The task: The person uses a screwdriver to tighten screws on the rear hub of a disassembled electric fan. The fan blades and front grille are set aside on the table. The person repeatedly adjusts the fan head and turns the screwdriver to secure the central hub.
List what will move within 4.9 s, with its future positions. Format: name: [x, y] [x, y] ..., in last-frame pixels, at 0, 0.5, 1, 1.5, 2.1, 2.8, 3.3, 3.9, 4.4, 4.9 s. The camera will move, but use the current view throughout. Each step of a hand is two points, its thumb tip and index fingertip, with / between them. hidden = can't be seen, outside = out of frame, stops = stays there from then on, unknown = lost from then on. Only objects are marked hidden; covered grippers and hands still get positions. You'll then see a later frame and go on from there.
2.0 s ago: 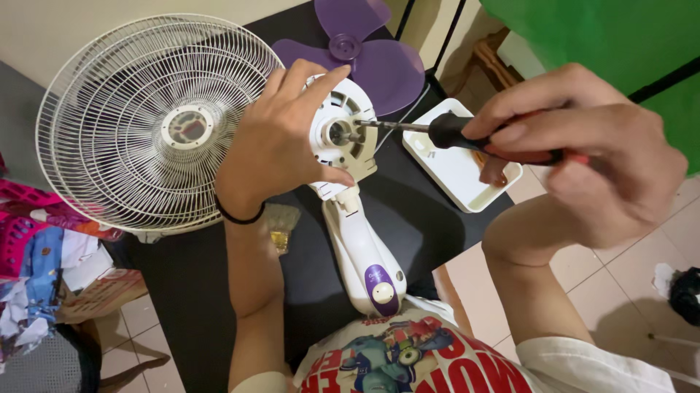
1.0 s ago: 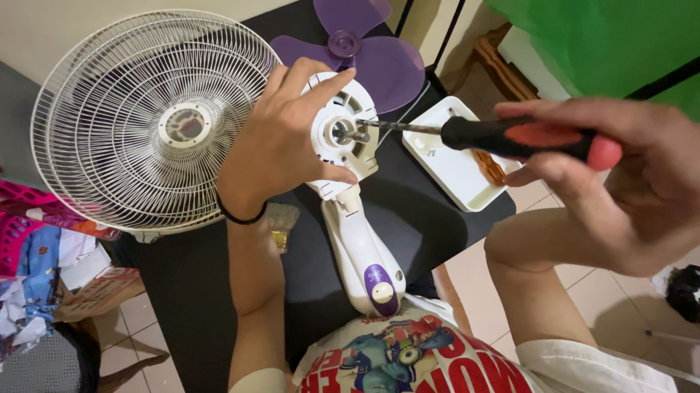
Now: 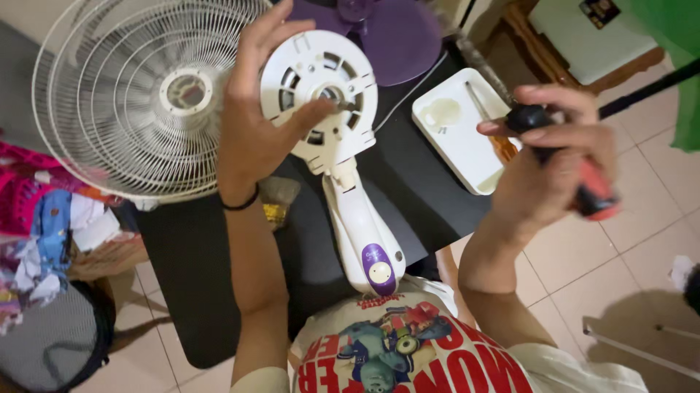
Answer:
black and red screwdriver: [541, 133] [389, 182] [379, 184] [374, 185] [436, 49] [418, 7] outside [426, 63] [455, 105] [532, 137]
white fan body with motor head: [345, 175] [338, 168] [334, 153] [349, 146] [348, 134] [347, 130] [353, 125] [347, 110] [352, 107] [352, 107]
left hand: [340, 108]/[286, 15] [320, 102]/[264, 40] [366, 176]/[282, 135] [366, 150]/[333, 116] [368, 141]/[336, 105] [368, 137]/[342, 102] [375, 120]/[359, 95] [370, 116]/[334, 88] [360, 134]/[314, 111] [430, 139]/[429, 133]
right hand: [570, 149]/[533, 134] [352, 199]/[379, 192] [350, 211]/[371, 195] [347, 203]/[359, 189] [427, 17]/[428, 7] outside/[325, 16] outside [402, 40]/[402, 35] [456, 104]/[450, 102] [574, 134]/[542, 129]

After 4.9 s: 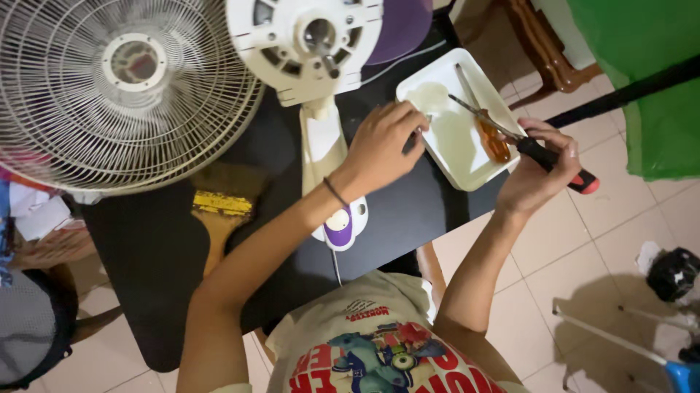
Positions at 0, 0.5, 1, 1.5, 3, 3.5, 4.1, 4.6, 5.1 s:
black and red screwdriver: [527, 146] [501, 146] [526, 159] [533, 171] [444, 195] [478, 233] [445, 201] [441, 187] [440, 177]
small metal screw: hidden hidden hidden [437, 127] [353, 168] [351, 136] [345, 70] [346, 62] [353, 60]
left hand: [418, 139]/[418, 131] [419, 130]/[424, 127] [431, 135]/[437, 105] [439, 134]/[443, 119] [337, 171]/[352, 157] [364, 121]/[378, 98] [351, 70]/[327, 56] [352, 68]/[337, 46] [354, 63]/[350, 32]
right hand: [573, 149]/[538, 138] [525, 142]/[502, 137] [566, 157]/[537, 152] [589, 173]/[552, 164] [455, 188]/[474, 186] [469, 230]/[505, 240] [427, 194]/[466, 206] [425, 178]/[462, 194] [423, 168]/[452, 184]

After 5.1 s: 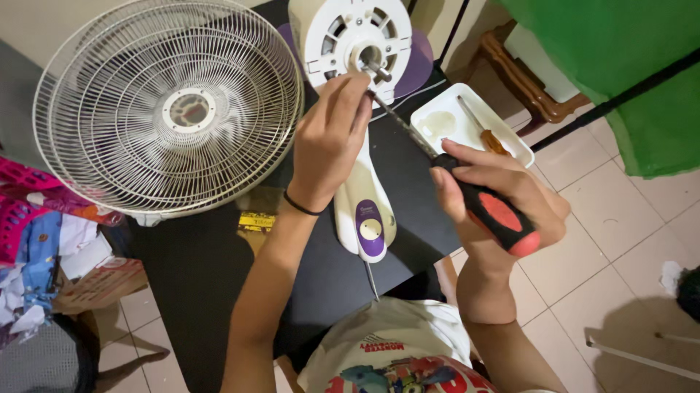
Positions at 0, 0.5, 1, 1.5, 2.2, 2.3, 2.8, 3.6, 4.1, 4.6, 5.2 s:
black and red screwdriver: [451, 169] [447, 167] [449, 160] [445, 160] [443, 154] [455, 154] [457, 166] [475, 161] [472, 170] [441, 184] [442, 179]
white fan body with motor head: [359, 111] [359, 111] [359, 111] [355, 123] [352, 122] [356, 122] [376, 128] [369, 130] [368, 133] [362, 134] [360, 134]
small metal screw: [369, 92] [371, 91] [371, 91] [366, 90] [363, 91] [369, 94] [392, 97] [386, 106] [385, 109] [372, 107] [368, 108]
left hand: [366, 98]/[363, 73] [367, 95]/[366, 66] [369, 101]/[372, 70] [385, 111]/[355, 9] [404, 100]/outside [401, 100]/outside [393, 107]/outside [394, 94]/outside [388, 102]/outside [379, 100]/outside [382, 100]/outside
right hand: [436, 164]/[461, 173] [430, 161]/[456, 163] [430, 152]/[459, 158] [428, 152]/[456, 156] [434, 145]/[474, 140] [436, 144]/[515, 150] [488, 221]/[510, 176] [516, 173]/[530, 180] [493, 184]/[548, 157] [457, 242]/[470, 193] [451, 241]/[469, 203]

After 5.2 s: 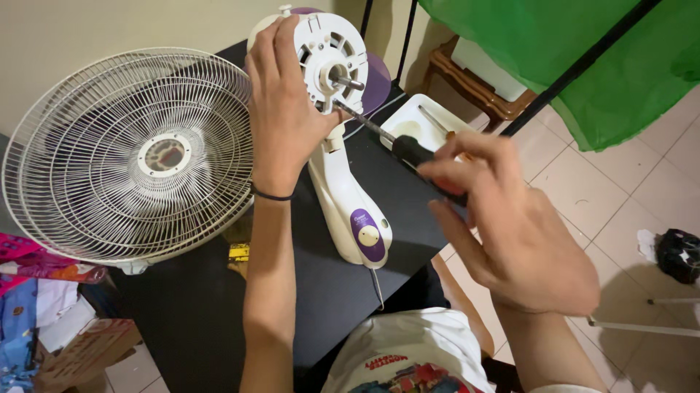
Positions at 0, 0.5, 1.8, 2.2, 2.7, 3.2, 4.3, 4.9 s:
black and red screwdriver: [410, 152] [430, 141] [432, 137] [430, 138] [429, 132] [434, 133] [429, 141] [432, 134]
small metal screw: [336, 103] [338, 106] [343, 106] [341, 107] [339, 107] [345, 105] [365, 99] [362, 99]
right hand: [430, 204]/[437, 166] [448, 158]/[482, 126] [456, 140]/[463, 101] [461, 184]/[466, 127] [451, 159]/[469, 121] [451, 145]/[483, 106] [450, 182]/[448, 152] [439, 155]/[464, 117]

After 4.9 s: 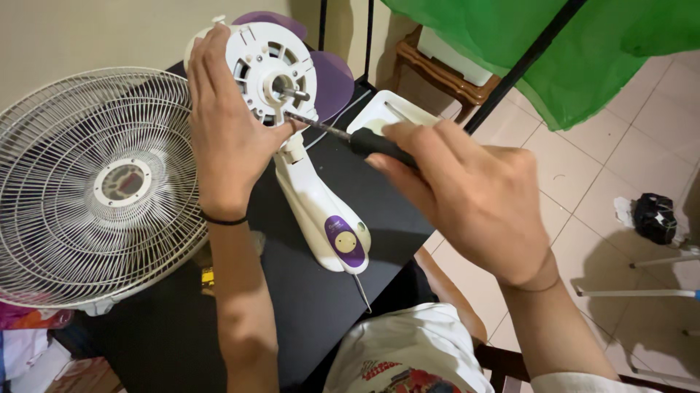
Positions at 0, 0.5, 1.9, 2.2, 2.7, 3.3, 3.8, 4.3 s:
right hand: [379, 164]/[396, 123] [400, 156]/[386, 117] [401, 153]/[396, 120] [391, 160]/[403, 126] [396, 152]/[418, 134] [404, 157]/[395, 141] [402, 163]/[389, 141] [385, 173]/[386, 144]

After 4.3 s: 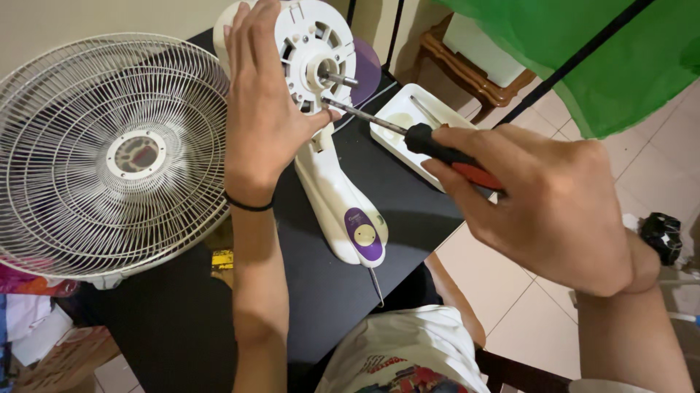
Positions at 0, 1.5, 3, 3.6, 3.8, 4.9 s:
black and red screwdriver: [423, 140] [516, 102] [488, 147] [502, 147] [501, 149] [523, 149]
small metal screw: [326, 99] hidden [261, 138] stops
left hand: [334, 111]/[276, 4] [439, 154]/[440, 105] [408, 149]/[412, 119] [426, 132]/[425, 116] [425, 132]/[426, 115] [425, 130]/[448, 114]
right hand: [436, 169]/[443, 138] [545, 95]/[553, 95] [510, 139]/[511, 141] [532, 139]/[528, 143] [529, 145]/[528, 147] [552, 154]/[558, 146]

